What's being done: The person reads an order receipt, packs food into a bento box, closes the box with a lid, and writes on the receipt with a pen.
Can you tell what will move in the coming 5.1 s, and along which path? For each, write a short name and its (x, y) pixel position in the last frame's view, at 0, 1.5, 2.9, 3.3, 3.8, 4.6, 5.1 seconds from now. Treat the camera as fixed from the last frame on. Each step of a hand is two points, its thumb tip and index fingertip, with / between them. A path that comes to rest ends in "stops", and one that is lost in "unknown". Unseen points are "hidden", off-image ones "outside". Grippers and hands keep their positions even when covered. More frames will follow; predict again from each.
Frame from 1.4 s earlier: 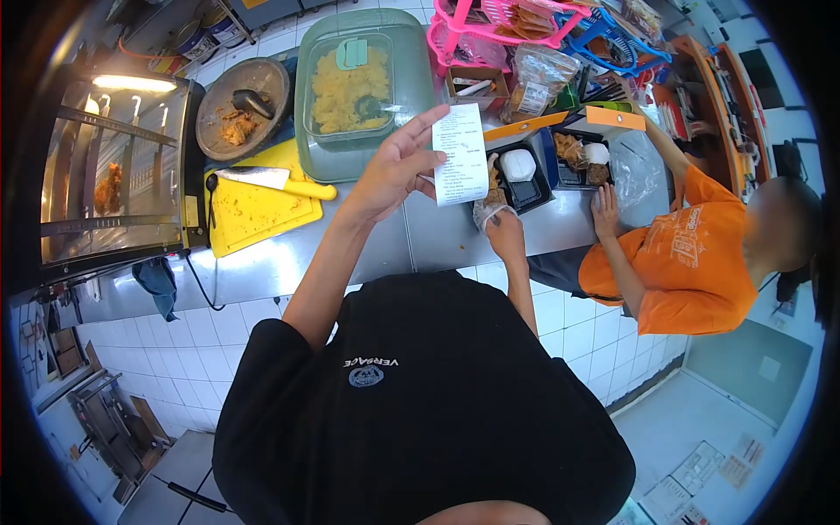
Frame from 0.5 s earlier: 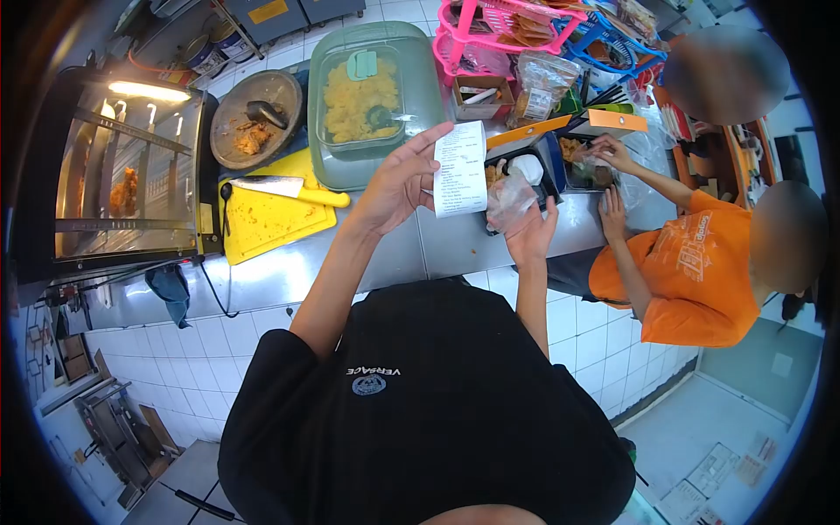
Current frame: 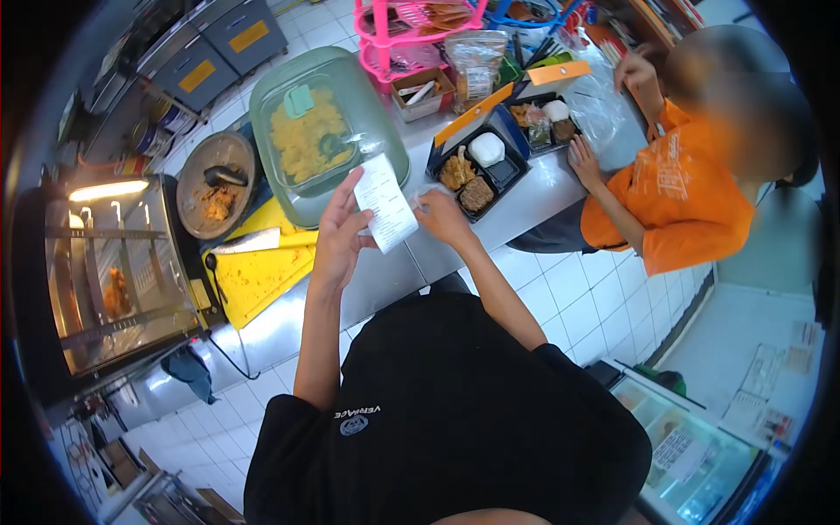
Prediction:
white paper receipt: (385, 203) (408, 200) (396, 172) (380, 135) (395, 121) (374, 138) (416, 157)
green sachet pouch: (511, 66) (511, 66) (511, 66) hidden hidden (514, 63) (529, 8)
small clear plastic bag: (428, 198) (439, 193) (360, 255) stops
left hand: (371, 211)/(365, 169) (404, 233)/(394, 164) (398, 206)/(377, 133) (383, 155)/(358, 111) (398, 133)/(374, 98) (368, 148)/(363, 128) (438, 58)/(472, 71)
right hand: (417, 213)/(420, 208) (439, 191)/(426, 192) (490, 141)/(484, 138) (495, 43)/(496, 45) (498, 50)/(501, 54) (511, 37)/(517, 39) (565, 20)/(559, 26)

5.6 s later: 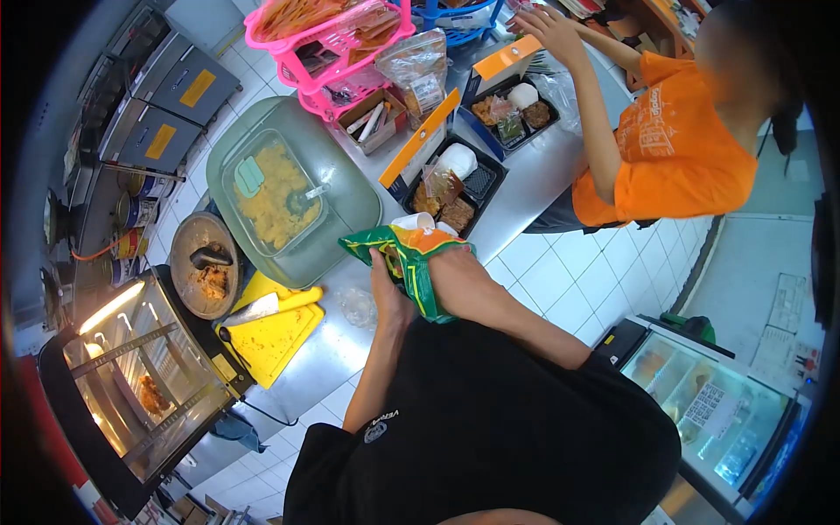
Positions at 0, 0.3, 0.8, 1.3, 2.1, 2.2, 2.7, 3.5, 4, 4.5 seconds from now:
white paper receipt: (420, 224) (417, 226) (411, 227) (410, 223) (378, 229) (377, 229) (378, 223) hidden hidden (415, 196)
green sachet pouch: (409, 262) (412, 269) (409, 266) (405, 258) (381, 265) (379, 265) (384, 261) (412, 243) (425, 220) (423, 225)
clear packet of sauce: (440, 182) (440, 182) (440, 182) (440, 182) (430, 189) (431, 190) (479, 175) stops
left hand: (367, 250)/(396, 231) (368, 254)/(395, 234) (365, 254)/(394, 238) (362, 246)/(392, 225) (338, 256)/(365, 235) (336, 258)/(363, 234) (339, 249)/(372, 227) (368, 239)/(393, 223) (383, 222)/(410, 204) (373, 224)/(400, 206)
right hand: (432, 278)/(429, 268) (432, 279)/(426, 267) (431, 274)/(431, 261) (447, 244)/(444, 238) (438, 185)/(438, 170) (438, 188)/(439, 178) (480, 162)/(475, 149) (415, 239)/(413, 231) (442, 219)/(445, 213) (532, 117)/(533, 117)

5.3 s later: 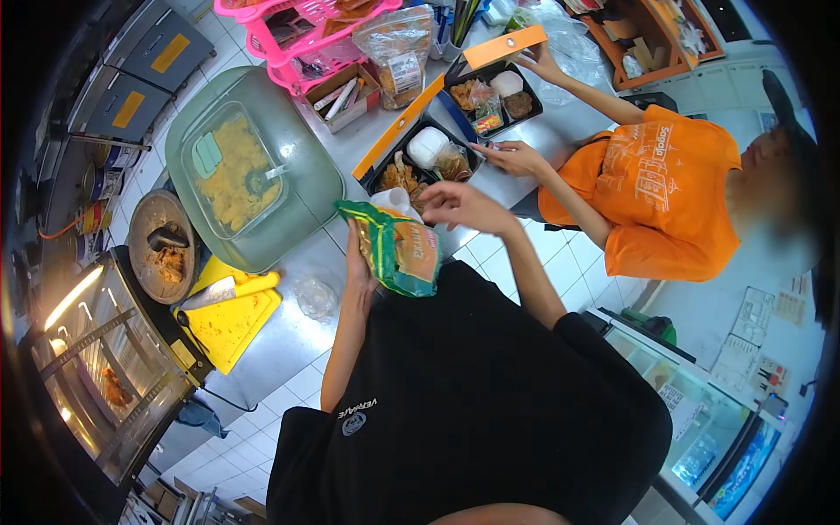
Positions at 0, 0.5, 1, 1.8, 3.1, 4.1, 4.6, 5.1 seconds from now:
white paper receipt: (391, 201) (336, 223) (269, 307) hidden hidden hidden hidden hidden
green sachet pouch: (396, 247) (335, 267) (271, 350) (346, 250) (349, 239) stops
small clear plastic bag: (314, 297) (314, 297) (302, 307) (403, 245) (544, 149) (532, 161) (539, 184) (539, 163)
left hand: (349, 221)/(380, 212) (302, 246)/(327, 234) (250, 339)/(253, 321) (313, 246)/(337, 238) (528, 185)/(526, 159) (517, 199)/(512, 194) (541, 209)/(537, 201) (492, 133)/(496, 104)
right hand: (430, 214)/(425, 205) (517, 136)/(520, 127) (318, 300)/(328, 286) (420, 224)/(420, 224) (566, 141)/(516, 124) (513, 155)/(518, 139) (524, 170)/(508, 166) (550, 149)/(543, 147)

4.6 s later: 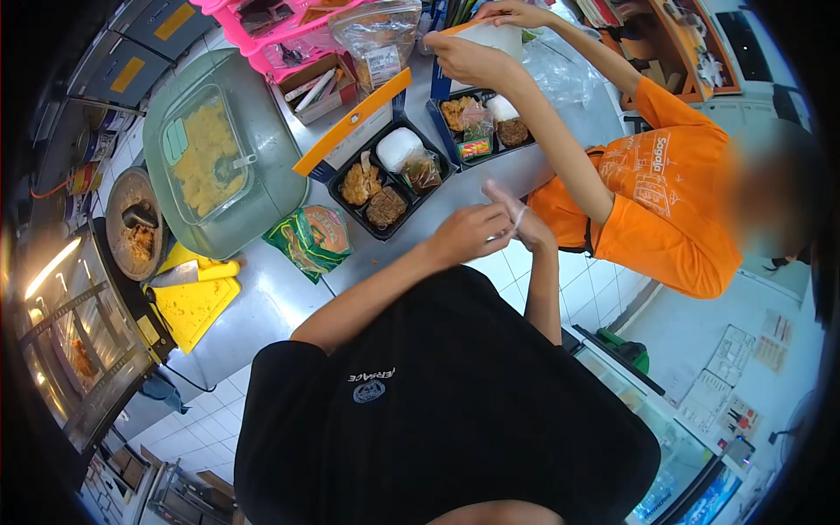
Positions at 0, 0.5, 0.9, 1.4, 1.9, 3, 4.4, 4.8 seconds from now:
small clear plastic bag: (505, 207) (516, 181) (538, 134) (528, 128) (520, 131) (502, 128) (521, 200) (513, 194)
dark brown fried patty: (512, 131) (512, 131) (512, 131) (507, 131) (507, 130) (490, 136) (470, 136) (470, 136)
small chili sauce sachet: (475, 148) (475, 148) (482, 148) hidden hidden (438, 122) hidden (510, 132)
clear packet of green sauce: (478, 130) hidden hidden hidden hidden (430, 128) hidden (512, 121)
left hand: (506, 233)/(502, 225) (472, 140)/(480, 110) (476, 141)/(477, 137) (477, 148)/(480, 142) (478, 150)/(482, 142) (430, 138)/(418, 136) (517, 125)/(517, 122) (479, 195)/(476, 174)
right hand: (496, 187)/(482, 179) (531, 166)/(526, 161) (530, 122)/(533, 107) (505, 135)/(518, 126) (504, 135)/(503, 125) (485, 137)/(483, 128) (511, 189)/(510, 185) (507, 181)/(508, 174)

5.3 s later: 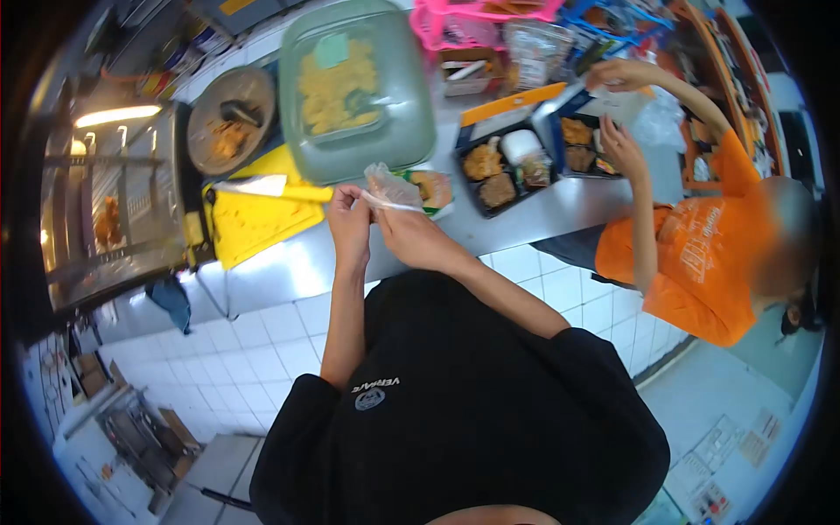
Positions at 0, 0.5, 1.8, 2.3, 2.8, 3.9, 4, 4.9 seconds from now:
bento box with orange lid: (507, 168) (507, 168) (480, 191) (479, 194) (483, 194) (484, 207) (483, 206) (487, 215)
green sachet pouch: (425, 192) (396, 200) (360, 208) (392, 231) stops
small clear plastic bag: (391, 190) (235, 173) (203, 189) stops
clear packet of sauce: (533, 172) (533, 172) (533, 172) (500, 211) (509, 235) stops
left hand: (370, 193)/(364, 192) (226, 188)/(220, 188) (353, 234)/(348, 206) (473, 144)/(469, 113) (468, 161)/(455, 136) (451, 167)/(454, 151) (443, 166)/(446, 155) (431, 203)/(454, 182)
right hand: (375, 218)/(376, 182) (394, 205)/(416, 166) (458, 236)/(457, 225) (514, 208)/(522, 203) (524, 179)/(549, 162) (563, 195)/(564, 179) (564, 188)/(565, 174) (554, 214)/(554, 195)

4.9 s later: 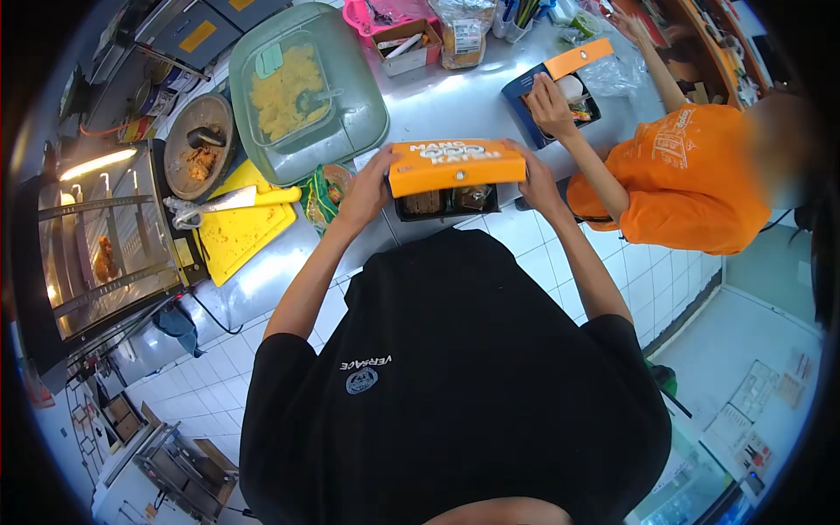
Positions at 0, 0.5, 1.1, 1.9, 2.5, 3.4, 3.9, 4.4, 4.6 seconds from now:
left hand: (385, 179)/(400, 152) (403, 212)/(395, 194) (400, 221)/(395, 200) (403, 219)/(397, 205) (395, 201)/(390, 195) (405, 229)/(394, 221) (390, 237)/(401, 227) (399, 231)/(397, 224) (400, 219)/(391, 216)
right hand: (515, 164)/(509, 144) (501, 207)/(497, 197) (496, 207)/(497, 195) (498, 207)/(501, 201) (496, 207)/(499, 194) (494, 222)/(500, 208) (491, 220)/(497, 216) (492, 201)/(499, 209) (492, 198)/(501, 210)

